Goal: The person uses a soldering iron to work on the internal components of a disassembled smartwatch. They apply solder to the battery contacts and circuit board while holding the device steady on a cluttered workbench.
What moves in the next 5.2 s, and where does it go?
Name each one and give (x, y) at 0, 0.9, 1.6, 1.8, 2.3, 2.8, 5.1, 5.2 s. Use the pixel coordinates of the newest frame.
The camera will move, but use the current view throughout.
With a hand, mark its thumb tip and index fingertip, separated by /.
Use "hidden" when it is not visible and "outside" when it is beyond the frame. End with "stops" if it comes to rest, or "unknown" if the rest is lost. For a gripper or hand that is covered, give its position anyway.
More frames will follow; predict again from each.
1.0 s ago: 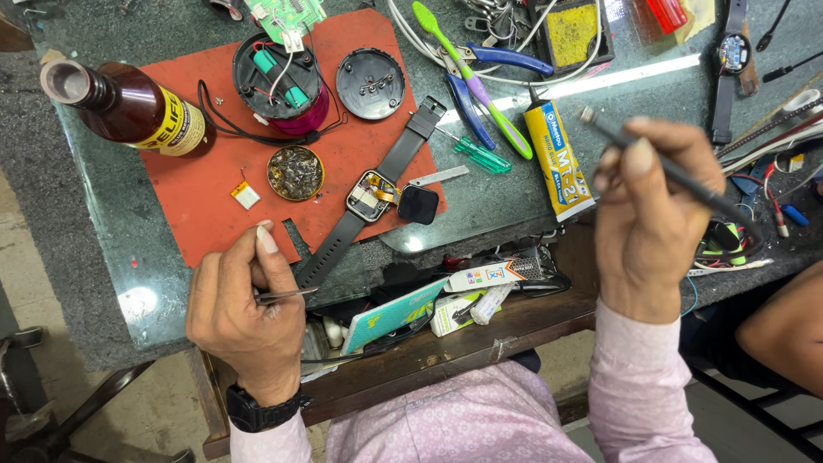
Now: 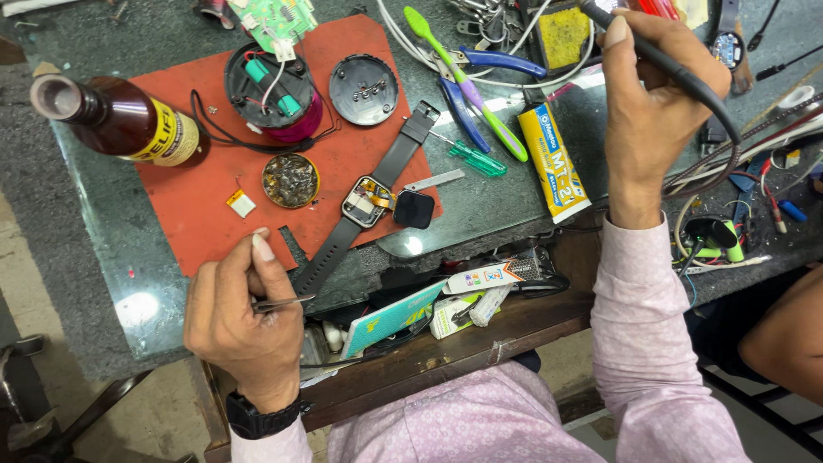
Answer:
black soldering iron: (656, 57) (635, 119) (640, 123) (642, 120) (639, 129) (663, 117) (677, 133) (684, 130)
right hand: (616, 22)/(622, 11) (605, 82)/(610, 87) (617, 88)/(614, 103) (616, 87)/(614, 101) (611, 88)/(609, 110) (641, 91)/(631, 106) (635, 122)/(642, 97) (641, 116)/(646, 92)

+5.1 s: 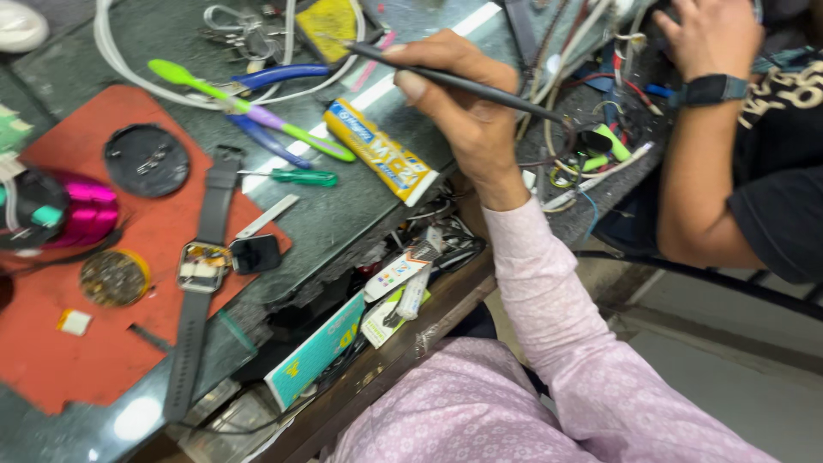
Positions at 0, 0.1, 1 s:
black soldering iron: (450, 80) (453, 75) (461, 49)
right hand: (407, 83)/(400, 57) (409, 76)/(402, 50) (441, 40)/(429, 27)

